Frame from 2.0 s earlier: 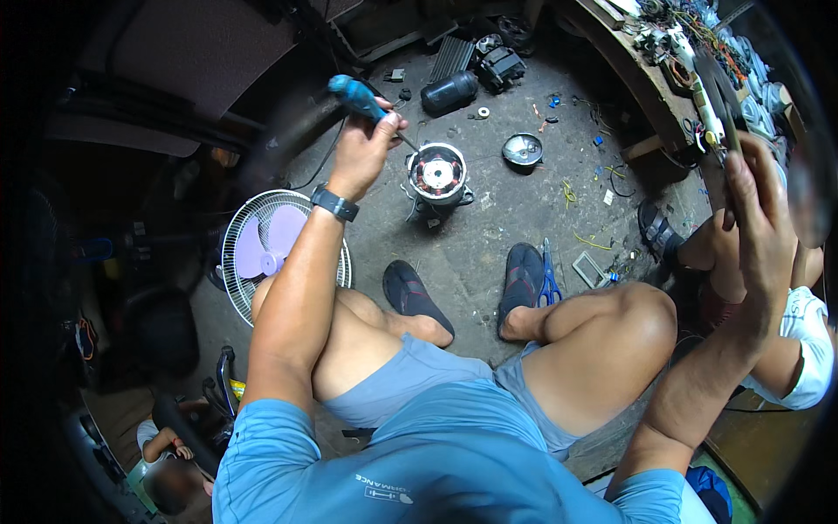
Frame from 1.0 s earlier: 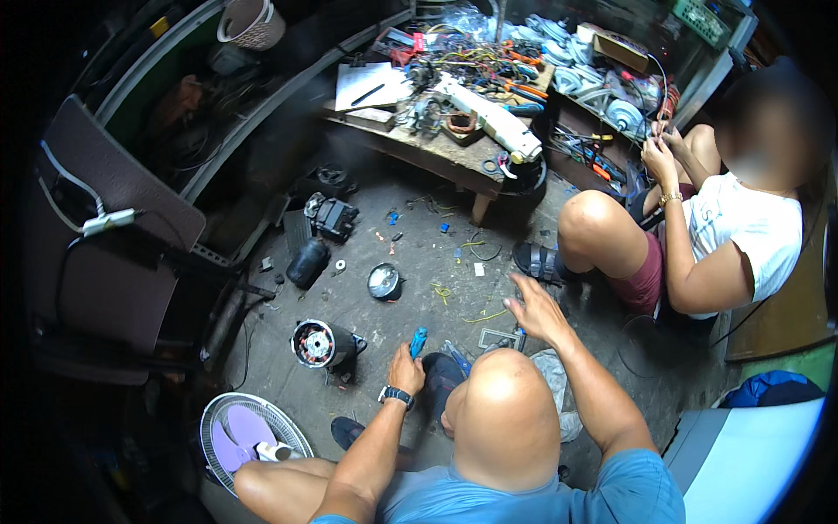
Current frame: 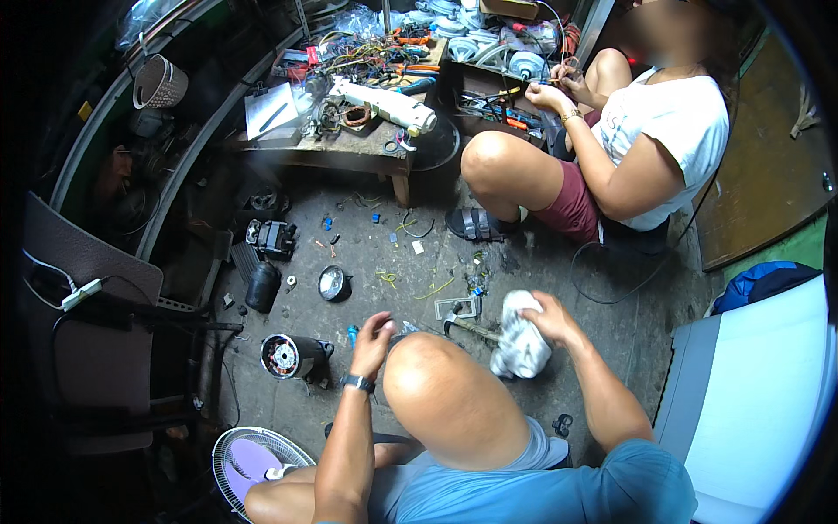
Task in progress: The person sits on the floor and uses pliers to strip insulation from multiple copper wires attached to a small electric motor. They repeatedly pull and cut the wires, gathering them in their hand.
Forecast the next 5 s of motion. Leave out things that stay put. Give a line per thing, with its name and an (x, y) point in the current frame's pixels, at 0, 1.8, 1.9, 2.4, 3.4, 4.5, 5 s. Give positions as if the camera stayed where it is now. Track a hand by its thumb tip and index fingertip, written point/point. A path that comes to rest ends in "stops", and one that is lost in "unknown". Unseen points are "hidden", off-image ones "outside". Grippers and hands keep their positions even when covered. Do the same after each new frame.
white rag: (521, 337) (409, 273) (402, 279) stops
yellow and blue long-nose pliers: hidden hidden hidden hidden (455, 190) (443, 255) (455, 205)
left hand: (393, 324)/(391, 314) (434, 300)/(440, 274) (419, 292)/(410, 272) (402, 278)/(406, 274) (317, 361)/(306, 335) (246, 453)/(237, 437) (269, 417)/(262, 401)
right hand: (520, 311)/(522, 302) (424, 239)/(436, 232) (406, 210)/(432, 166) (396, 217)/(403, 207) (439, 145)/(443, 121) (443, 264)/(452, 255) (469, 219)/(461, 218)

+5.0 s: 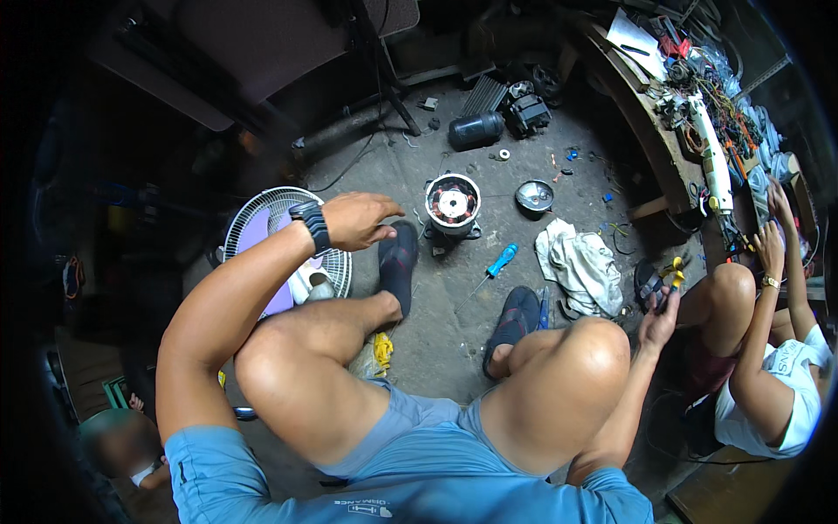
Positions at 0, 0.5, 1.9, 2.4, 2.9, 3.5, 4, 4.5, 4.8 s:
yellow and blue long-nose pliers: (674, 271) (577, 206) (469, 215) (476, 222) (470, 225) (479, 218) (467, 215) (459, 227) (453, 228)
left hand: (391, 235)/(397, 214) (427, 190)/(429, 180) (432, 221)/(431, 199) (430, 219)/(431, 200) (430, 211)/(438, 200) (424, 200)/(428, 194) (427, 191)/(427, 185) (433, 204)/(432, 194) (432, 205)/(431, 191)
right hand: (671, 292)/(666, 282) (583, 230)/(572, 222) (472, 223)/(487, 228) (483, 239)/(495, 229) (481, 238)/(490, 234) (488, 232)/(497, 229) (473, 222)/(486, 220) (466, 243)/(475, 241) (457, 247)/(466, 241)

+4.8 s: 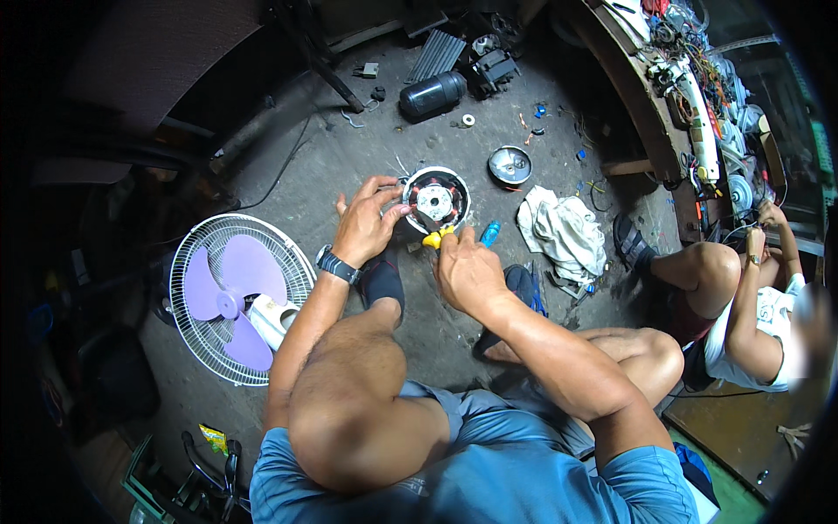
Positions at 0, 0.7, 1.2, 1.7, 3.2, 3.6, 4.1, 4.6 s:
left hand: (406, 212)/(399, 193) (417, 237)/(414, 165) (412, 236)/(413, 170) (415, 236)/(409, 171) (417, 235)/(417, 191) stops
right hand: (449, 260)/(456, 248) (428, 275)/(443, 254) (426, 271)/(443, 252) (434, 274)/(450, 255) (426, 240)/(422, 243) (432, 238)/(436, 243) (433, 254)/(432, 254) (428, 255)/(425, 253)

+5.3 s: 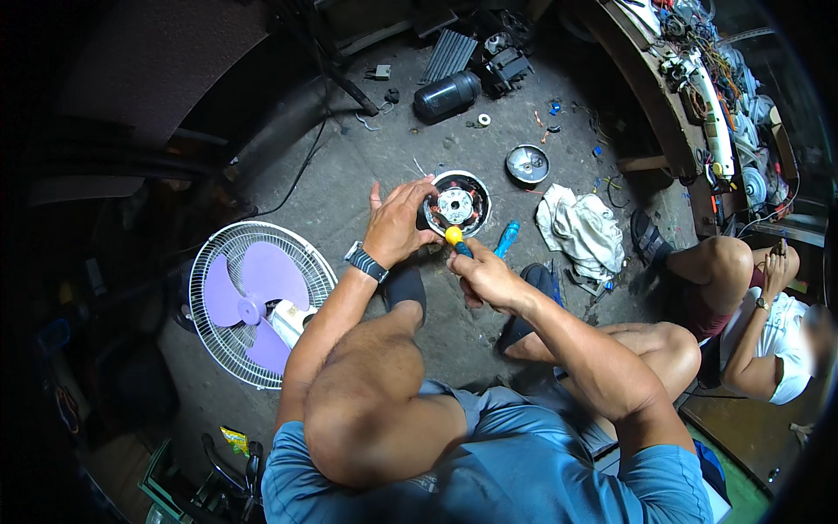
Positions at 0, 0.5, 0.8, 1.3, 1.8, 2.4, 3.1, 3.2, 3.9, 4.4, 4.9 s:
yellow and blue long-nose pliers: (453, 234) (444, 240) (458, 233) (445, 243) (456, 240) (479, 246) (465, 231) (466, 230) (465, 238) (504, 266) (516, 268)
bunch of thin wire strands: hidden hidden hidden hidden hidden hidden (423, 204) (423, 204) (426, 209) (419, 195) (203, 208)
left hand: (437, 238)/(434, 193) (435, 236)/(435, 194) (435, 235)/(435, 192) (435, 234)/(436, 192) (437, 239)/(436, 190) (434, 231)/(434, 193) (421, 205)/(417, 207) (419, 206)/(417, 210) (419, 207)/(418, 213) (394, 163)/(398, 192) (191, 180)/(213, 211)
right hand: (450, 264)/(459, 259) (444, 272)/(466, 253) (456, 264)/(466, 258) (442, 273)/(464, 256) (460, 265)/(470, 251) (481, 264)/(490, 253) (473, 236)/(460, 248) (474, 235)/(458, 247) (474, 248)/(461, 252) (505, 279)/(497, 277) (513, 286)/(523, 283)

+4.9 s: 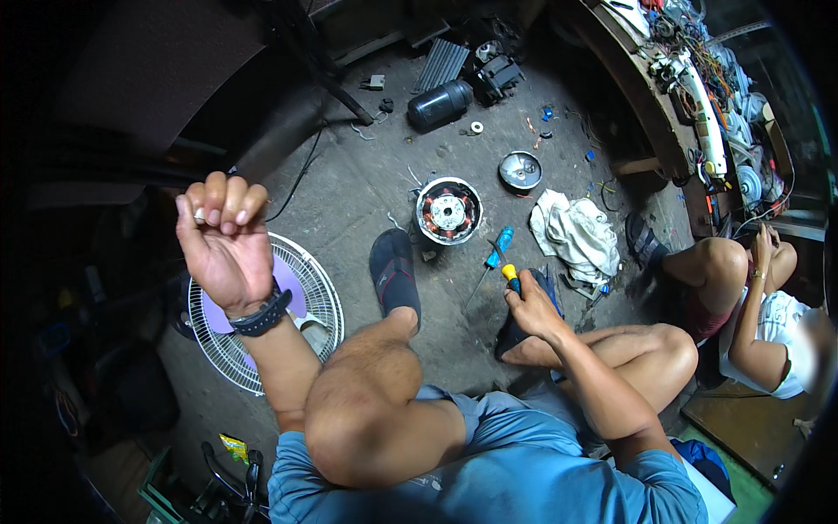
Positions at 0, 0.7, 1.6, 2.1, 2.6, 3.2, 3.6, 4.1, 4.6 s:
yellow and blue long-nose pliers: (509, 272) (466, 233) (466, 227) (468, 228) (466, 228) (467, 229) (464, 227) (460, 226) (498, 242)
bunch of thin wire strands: (200, 215) (411, 216) (411, 219) (412, 219) (412, 221) (412, 222) (413, 221) (424, 217) (440, 211)
left hand: (189, 188)/(211, 218) (410, 223)/(409, 201) (414, 226)/(410, 209) (414, 227)/(410, 210) (413, 227)/(410, 211) (413, 230)/(408, 214) (413, 230)/(409, 213) (430, 236)/(422, 196) (434, 213)/(440, 207)
right hand: (507, 291)/(516, 288) (470, 247)/(468, 254) (470, 238)/(468, 245) (472, 240)/(470, 244) (472, 240)/(468, 244) (473, 239)/(471, 245) (471, 238)/(465, 242) (465, 236)/(463, 244) (508, 258)/(503, 264)

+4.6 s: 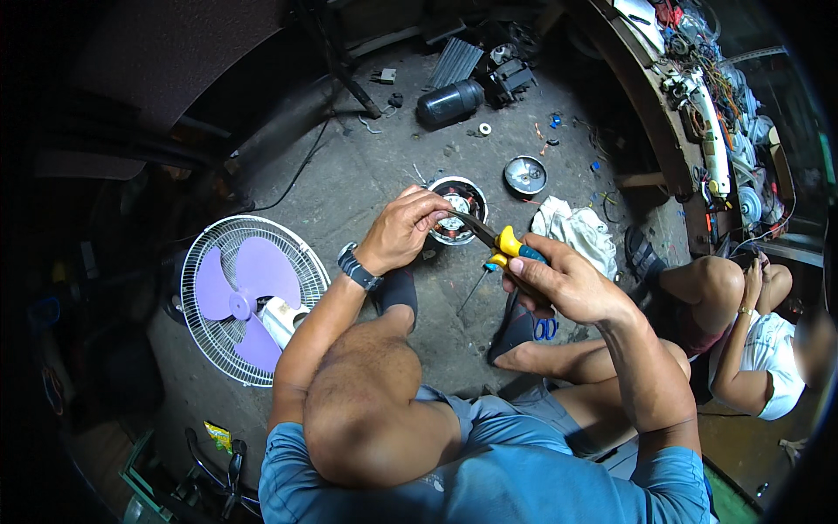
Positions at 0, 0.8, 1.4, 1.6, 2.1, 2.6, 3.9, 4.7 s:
yellow and blue long-nose pliers: (505, 246) (467, 227) (461, 222) (462, 221) (495, 233) (483, 231) (461, 221) (517, 239)
bunch of thin wire strands: (448, 211) (410, 192) (413, 192) (414, 193) (437, 203) (323, 177) (411, 184) (410, 195)
left hand: (441, 213)/(447, 207) (403, 193)/(408, 191) (407, 194)/(412, 192) (410, 196)/(412, 192) (434, 210)/(438, 203) (326, 162)/(340, 161) (411, 192)/(413, 187) (404, 191)/(409, 200)
right hand: (514, 263)/(508, 269) (469, 240)/(484, 241) (467, 238)/(482, 234) (466, 236)/(480, 233) (503, 252)/(510, 261) (490, 247)/(503, 245) (469, 239)/(484, 231) (521, 262)/(532, 261)

